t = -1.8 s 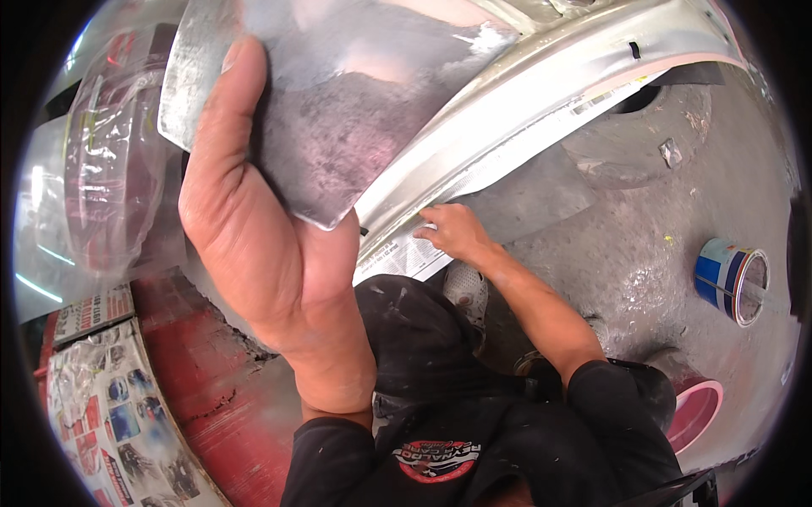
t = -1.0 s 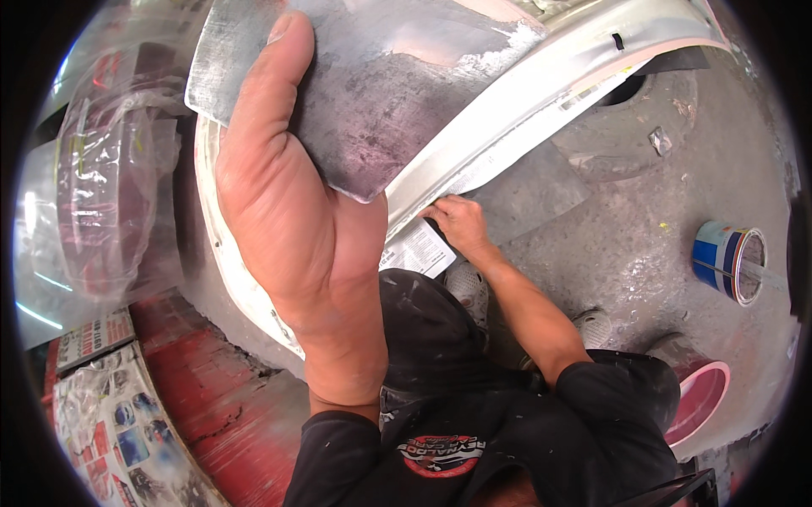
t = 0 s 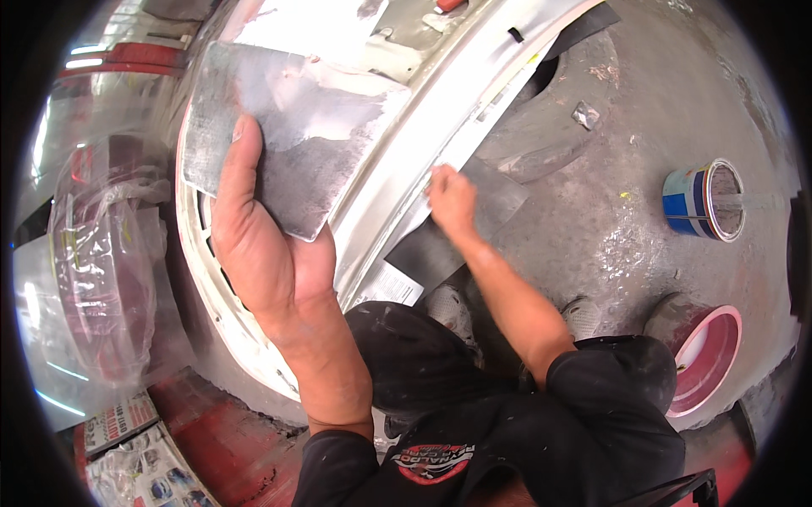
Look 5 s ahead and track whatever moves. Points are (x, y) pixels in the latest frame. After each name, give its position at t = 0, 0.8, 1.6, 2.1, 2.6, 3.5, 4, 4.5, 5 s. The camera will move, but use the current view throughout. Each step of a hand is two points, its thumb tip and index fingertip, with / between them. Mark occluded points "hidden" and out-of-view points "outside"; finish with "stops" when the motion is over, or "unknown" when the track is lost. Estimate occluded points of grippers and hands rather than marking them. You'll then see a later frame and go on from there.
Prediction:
metal filler spreader: (289, 133) (303, 118) (320, 116) (302, 120) (311, 108) (306, 113) (327, 104) (316, 109) (318, 106)
metal filler spreader: (311, 25) (334, 6) outside outside (341, 1) (336, 15) (362, 4) (348, 10) (350, 14)
left hand: (231, 132)/(248, 108) (259, 112)/(271, 88) (268, 105)/(290, 84) (251, 113)/(273, 88) (257, 115)/(274, 89) (270, 113)/(274, 91) (285, 100)/(298, 77) stops
right hand: (431, 171)/(431, 186) (474, 130)/(469, 123) (385, 219)/(417, 201) (470, 129)/(477, 127) (482, 109)/(507, 96) (504, 79)/(498, 79) (468, 121)/(467, 125) (461, 110)/(487, 103) (498, 68)/(520, 64)

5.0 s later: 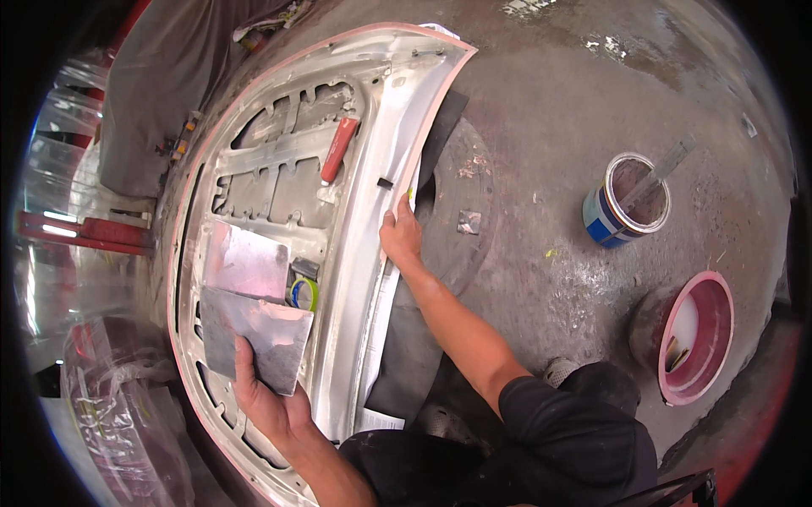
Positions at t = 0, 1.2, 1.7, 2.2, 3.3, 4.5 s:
metal filler spreader: (256, 337) hidden (269, 332) (252, 351) (351, 475) outside
metal filler spreader: (247, 262) hidden (256, 254) (236, 281) (314, 448) outside
right hand: (390, 214)/(409, 196) (419, 185)/(418, 164) (394, 257)/(399, 233) (366, 334)/(379, 304) (370, 366)/(359, 357) (359, 488)/(351, 485)

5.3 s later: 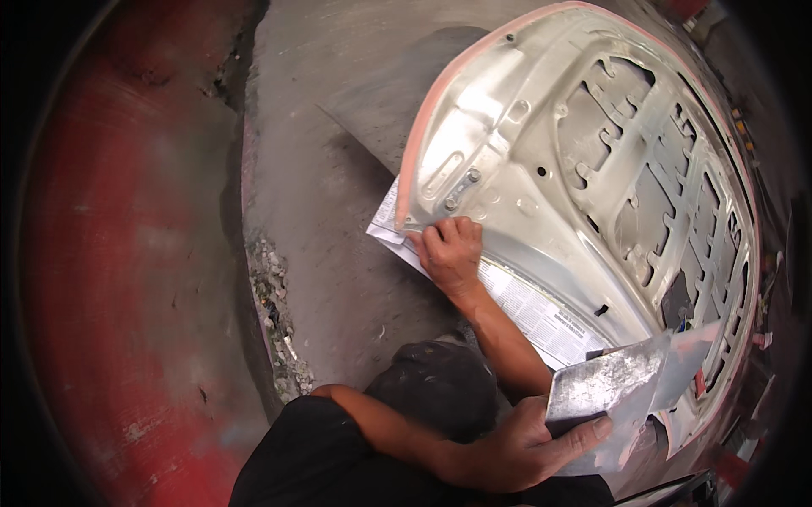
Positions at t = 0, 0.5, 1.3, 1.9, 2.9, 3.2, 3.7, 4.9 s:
metal filler spreader: (609, 399) (630, 418) (625, 388) (682, 447) (714, 418) (713, 418) (730, 404) (712, 420)
metal filler spreader: (685, 365) (696, 386) (678, 349) (713, 429) (700, 464) (696, 457) (682, 447) (702, 494)
left hand: (604, 425)/(613, 417) (622, 440)/(638, 416) (634, 384)/(639, 361) (684, 456)/(697, 427) (717, 422)/(723, 409) (712, 426)/(716, 415) (733, 408)/(739, 391) (715, 429)/(718, 409)
right hand: (412, 237)/(429, 240) (502, 242)/(506, 251) outside (704, 486)/(713, 466) (698, 464)/(708, 455) (688, 459)/(697, 446) (669, 456)/(680, 444) (692, 493)/(702, 495)

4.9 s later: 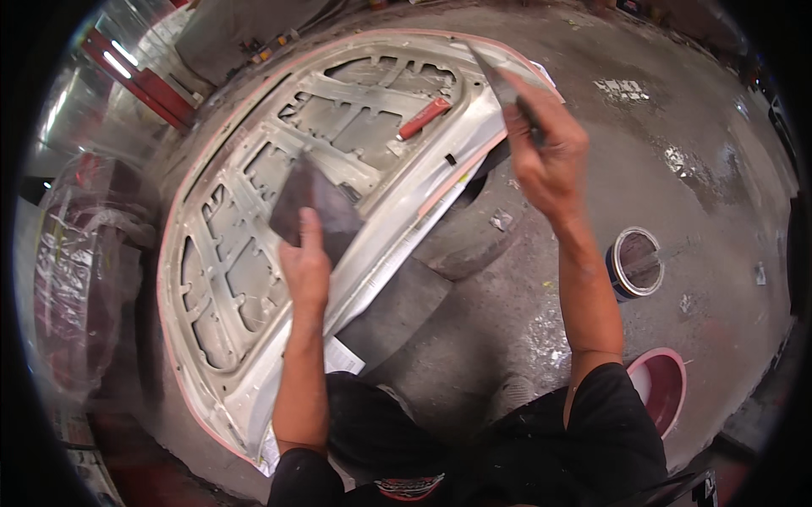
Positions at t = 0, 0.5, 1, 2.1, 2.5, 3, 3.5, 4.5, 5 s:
metal filler spreader: (317, 213) (373, 250) (424, 301) (421, 293) (397, 257) (385, 261) (485, 272) (484, 237) (484, 261)
metal filler spreader: (501, 86) (447, 253) (513, 264) (494, 280) (444, 325) (533, 311) (525, 286) (564, 291) (476, 307)
left hand: (314, 211)/(316, 197) (349, 230)/(360, 213) (424, 290)/(436, 282) (424, 281)/(432, 271) (395, 247)/(395, 233) (387, 256)/(388, 243) (495, 283)/(498, 252) (503, 225)/(504, 217) (477, 252)/(501, 257)
right hand: (503, 122)/(500, 85) (430, 229)/(437, 221) (519, 240)/(516, 237) (497, 264)/(505, 242) (455, 313)/(451, 289) (540, 301)/(548, 293) (543, 282)/(542, 255) (587, 278)/(587, 265) (484, 334)/(469, 313)

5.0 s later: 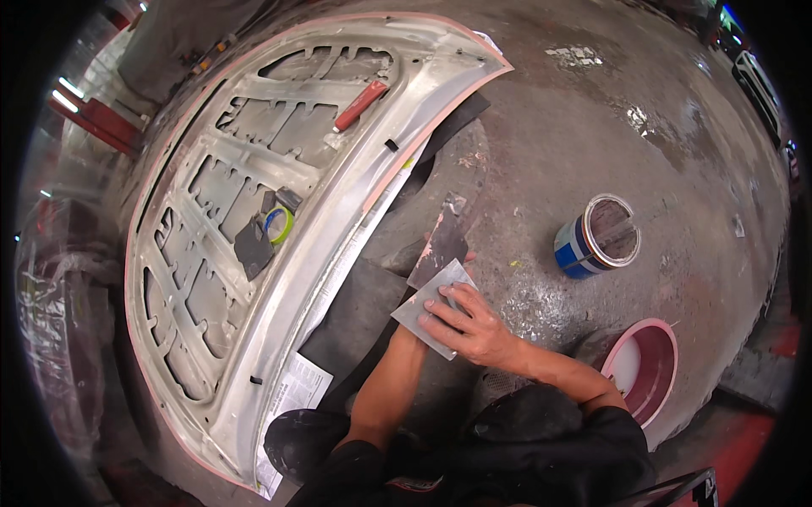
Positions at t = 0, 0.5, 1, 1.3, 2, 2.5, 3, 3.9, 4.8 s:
metal filler spreader: (440, 251) (441, 266) (490, 292) (468, 269) (486, 265) (482, 260) (489, 262) (470, 251) (460, 278)
metal filler spreader: (434, 308) (468, 273) (529, 230) (517, 302) (555, 258) (541, 287) (506, 343) (506, 271) (551, 275)
left hand: (430, 242)/(459, 244) (452, 261)/(479, 268) (485, 270)/(484, 269) (464, 248)/(467, 243) (480, 254)/(480, 245) (488, 259)/(457, 221) (489, 262)/(489, 230) (469, 243)/(471, 232) (457, 257)/(453, 245)
right hand: (448, 335)/(426, 316) (477, 303)/(462, 275) (544, 210)/(530, 218) (505, 287)/(506, 281) (554, 278)/(548, 260) (536, 299)/(529, 292) (526, 327)/(516, 316) (518, 308)/(503, 272) (545, 274)/(555, 254)

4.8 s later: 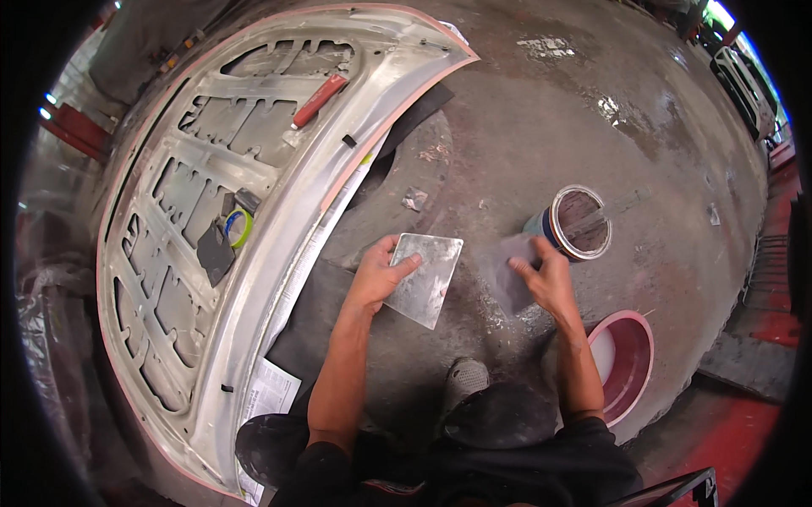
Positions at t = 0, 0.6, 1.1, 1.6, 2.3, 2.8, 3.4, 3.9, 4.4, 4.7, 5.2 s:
metal filler spreader: (422, 279) (425, 247) (423, 268) (396, 220) (441, 250) (427, 249) (413, 254) (457, 313) (438, 244) (427, 224) (481, 255)
metal filler spreader: (518, 273) (440, 301) (479, 312) (456, 265) (460, 254) (469, 262) (529, 259) (504, 225) (462, 276) (449, 311) (495, 247)
left hand: (419, 257)/(414, 245) (400, 227)/(392, 212) (414, 249)/(420, 240) (386, 227)/(386, 209) (433, 251)/(441, 246) (441, 273)/(432, 246) (408, 242)/(412, 237) (454, 283)/(455, 287) (436, 240)/(436, 224) (422, 240)/(441, 230) (475, 271)/(471, 260)
right hand: (511, 272)/(521, 251) (482, 318)/(462, 301) (486, 327)/(482, 321) (470, 304)/(457, 265) (453, 271)/(459, 234) (494, 238)/(478, 236) (518, 258)/(537, 250) (504, 242)/(504, 220) (464, 290)/(461, 257) (451, 314)/(447, 274) (501, 260)/(485, 261)

